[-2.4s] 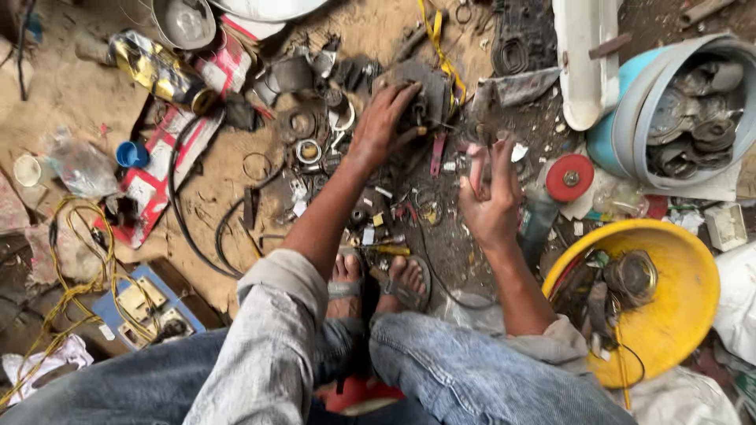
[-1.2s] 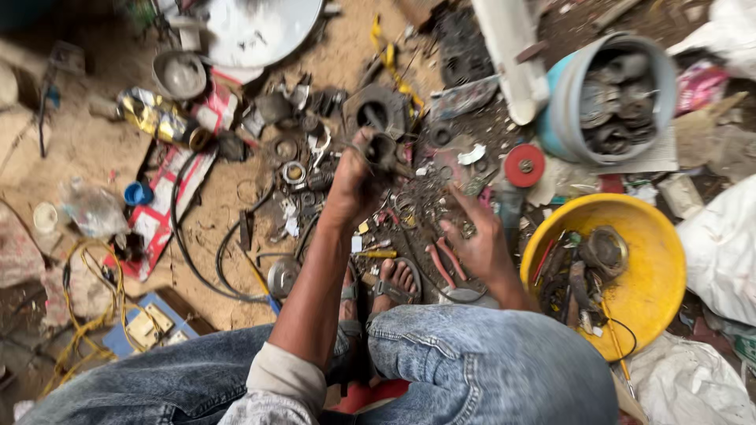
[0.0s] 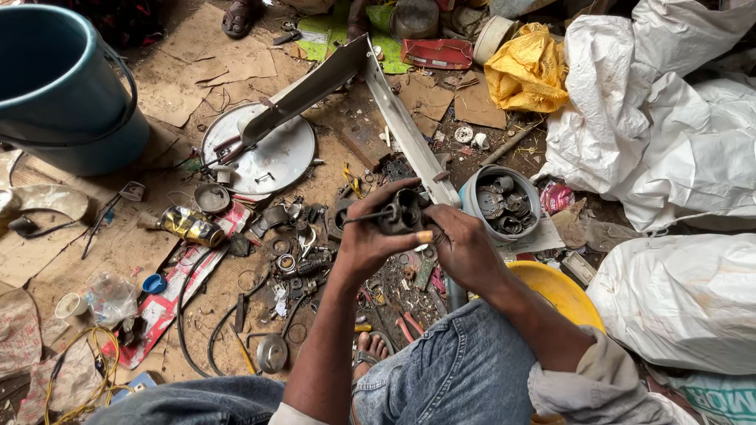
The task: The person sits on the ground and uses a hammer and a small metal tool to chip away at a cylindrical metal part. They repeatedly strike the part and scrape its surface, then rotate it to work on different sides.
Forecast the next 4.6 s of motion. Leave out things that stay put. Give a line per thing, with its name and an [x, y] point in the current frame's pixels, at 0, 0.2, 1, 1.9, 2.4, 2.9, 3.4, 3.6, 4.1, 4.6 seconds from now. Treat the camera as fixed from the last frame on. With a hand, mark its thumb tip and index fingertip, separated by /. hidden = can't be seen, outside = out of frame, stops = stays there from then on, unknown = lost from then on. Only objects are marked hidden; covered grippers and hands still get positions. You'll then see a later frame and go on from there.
dark cylindrical metal piston: [404, 211] [403, 224] [408, 237] [407, 228] [409, 228] [406, 223] [365, 211] [358, 225] [354, 241] [357, 243]
left hand: [430, 240]/[418, 179] [433, 244]/[418, 193] [436, 263]/[417, 211] [426, 255]/[415, 201] [426, 254]/[415, 200] [426, 253]/[413, 198] [376, 232]/[368, 200] [368, 241]/[357, 211] [362, 256]/[351, 228] [361, 258]/[352, 230]
right hand: [427, 224]/[424, 211] [441, 227]/[439, 196] [418, 228]/[413, 221] [421, 238]/[421, 225] [420, 239]/[416, 228] [415, 233]/[409, 220] [371, 208]/[367, 199] [368, 225]/[358, 219] [359, 243]/[355, 237] [390, 276]/[394, 253]

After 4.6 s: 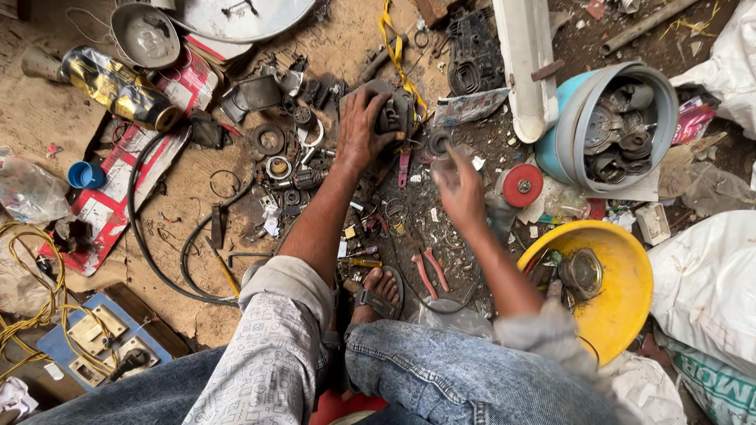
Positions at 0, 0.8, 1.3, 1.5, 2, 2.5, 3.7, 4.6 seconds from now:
dark cylindrical metal piston: [393, 116] [395, 117] [389, 119] [385, 118] [385, 116] [386, 119] [387, 121] [356, 142]
small dark hammer: [402, 242] [438, 228] [418, 143] [413, 140] [407, 119] [412, 126] [417, 131] [424, 254]
left hand: [396, 139]/[388, 93] [397, 143]/[388, 99] [397, 147]/[385, 98] [392, 144]/[385, 97] [392, 141]/[383, 95] [392, 146]/[383, 101] [390, 148]/[383, 103] [330, 134]/[351, 113]
right hand: [434, 175]/[447, 143] [431, 253]/[448, 223] [411, 169]/[428, 131] [409, 172]/[432, 130] [405, 166]/[432, 125] [413, 169]/[435, 133] [420, 176]/[443, 137] [423, 266]/[445, 230]

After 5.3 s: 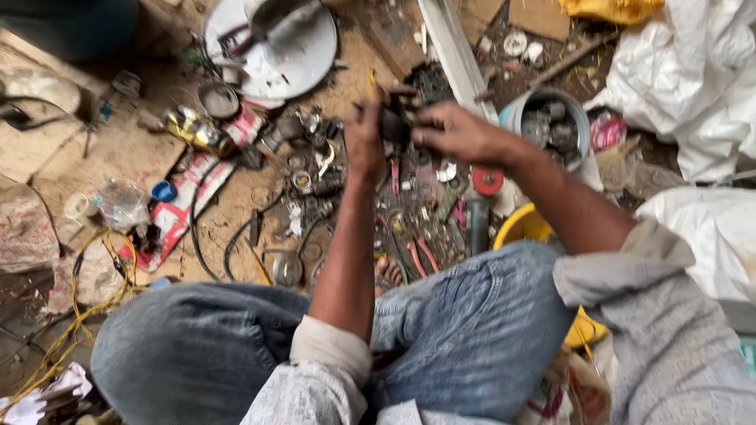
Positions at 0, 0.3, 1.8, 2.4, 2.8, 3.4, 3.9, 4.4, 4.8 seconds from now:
dark cylindrical metal piston: [396, 124] [365, 127] [381, 131] [427, 144] [425, 146] [412, 122] [427, 126] [428, 128] [399, 113]
left hand: [371, 95]/[399, 100] [328, 100]/[356, 103] [329, 77]/[372, 31] [397, 107]/[419, 64] [394, 98]/[436, 121] [351, 86]/[414, 94] [376, 95]/[446, 90] [382, 114]/[437, 95] [379, 111]/[364, 79]
right hand: [416, 141]/[415, 148] [407, 138]/[397, 134] [437, 111]/[443, 90] [433, 117]/[430, 111] [455, 101]/[463, 87] [434, 154]/[428, 113] [434, 158]/[444, 134] [437, 159]/[454, 136] [439, 144]/[454, 110]

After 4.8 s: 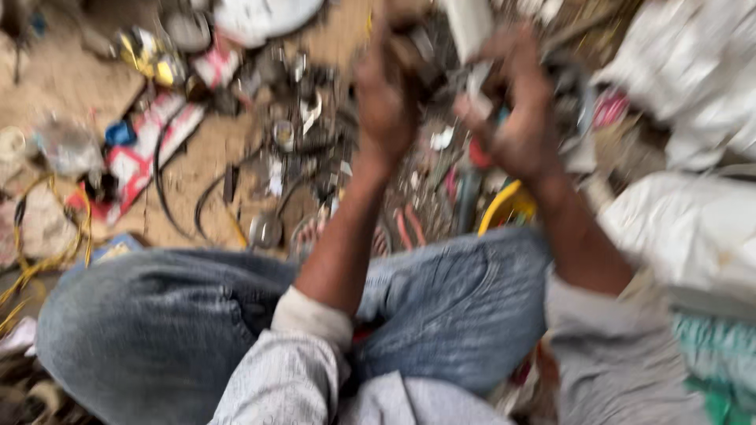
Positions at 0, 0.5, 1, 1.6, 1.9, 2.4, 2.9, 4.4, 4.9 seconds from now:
dark cylindrical metal piston: [418, 73] [288, 91] [311, 94] [408, 110] [463, 127] [480, 102] [467, 107] [467, 120] [462, 116]
yellow-handled screwdriver: hidden [357, 235] [347, 225] [514, 129] [548, 203] [517, 170] [503, 162] [508, 185] [506, 181]
left hand: [397, 68]/[382, 26] [259, 80]/[234, 62] [259, 80]/[311, 79] [328, 73]/[410, 75] [394, 88]/[483, 86] [443, 47]/[474, 65] [425, 45]/[469, 75] [418, 63]/[468, 82] [404, 63]/[470, 81]
right hand: [467, 116]/[486, 76] [385, 217]/[383, 209] [357, 231]/[350, 219] [514, 147]/[510, 118] [519, 196]/[533, 158] [506, 177]/[510, 144] [501, 175]/[503, 145] [501, 186]/[503, 159] [503, 190]/[507, 161]

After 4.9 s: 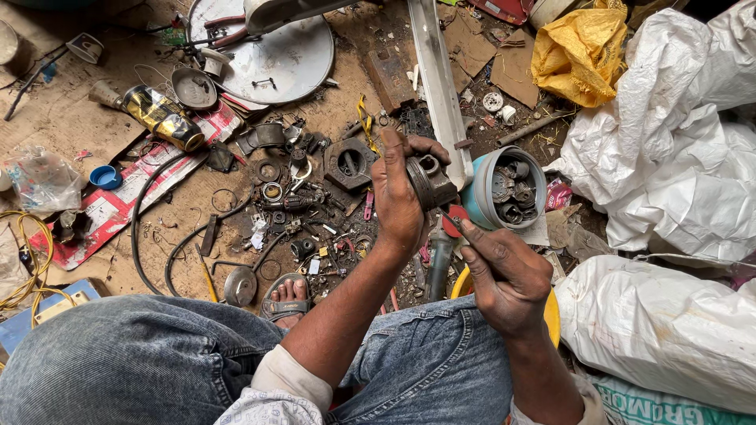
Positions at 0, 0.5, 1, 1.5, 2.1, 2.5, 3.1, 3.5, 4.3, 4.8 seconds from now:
left hand: [384, 136]/[437, 154] [372, 146]/[443, 162] [388, 139]/[438, 164] [386, 140]/[435, 158] [388, 136]/[444, 165] [398, 140]/[448, 171] [392, 160]/[461, 179] [395, 169]/[451, 170] [366, 148]/[428, 168] [381, 146]/[418, 140]

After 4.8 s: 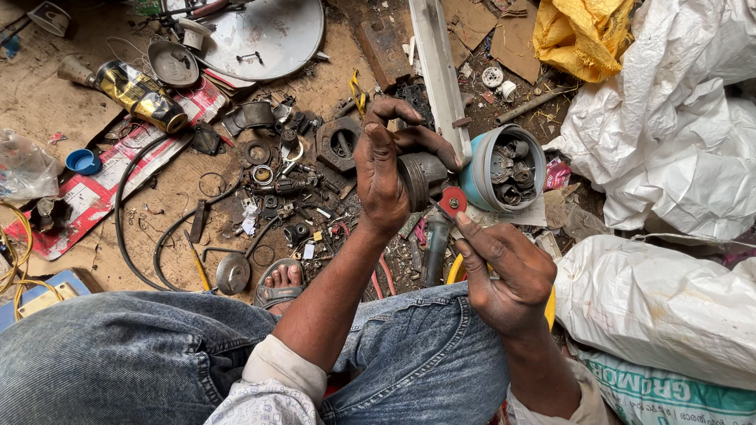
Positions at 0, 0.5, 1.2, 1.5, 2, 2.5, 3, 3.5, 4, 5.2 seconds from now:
dark cylindrical metal piston: [422, 179] [423, 185] [422, 184] [429, 195] [422, 192] [416, 178] [414, 177] [413, 171] [412, 169] [418, 175]
left hand: [372, 129]/[412, 121] [381, 136]/[422, 126] [383, 130]/[424, 104] [402, 142]/[443, 110] [375, 134]/[402, 81] [354, 130]/[417, 136] [355, 123]/[429, 131] [353, 120]/[424, 125] [358, 120]/[419, 121] [364, 124]/[419, 99]

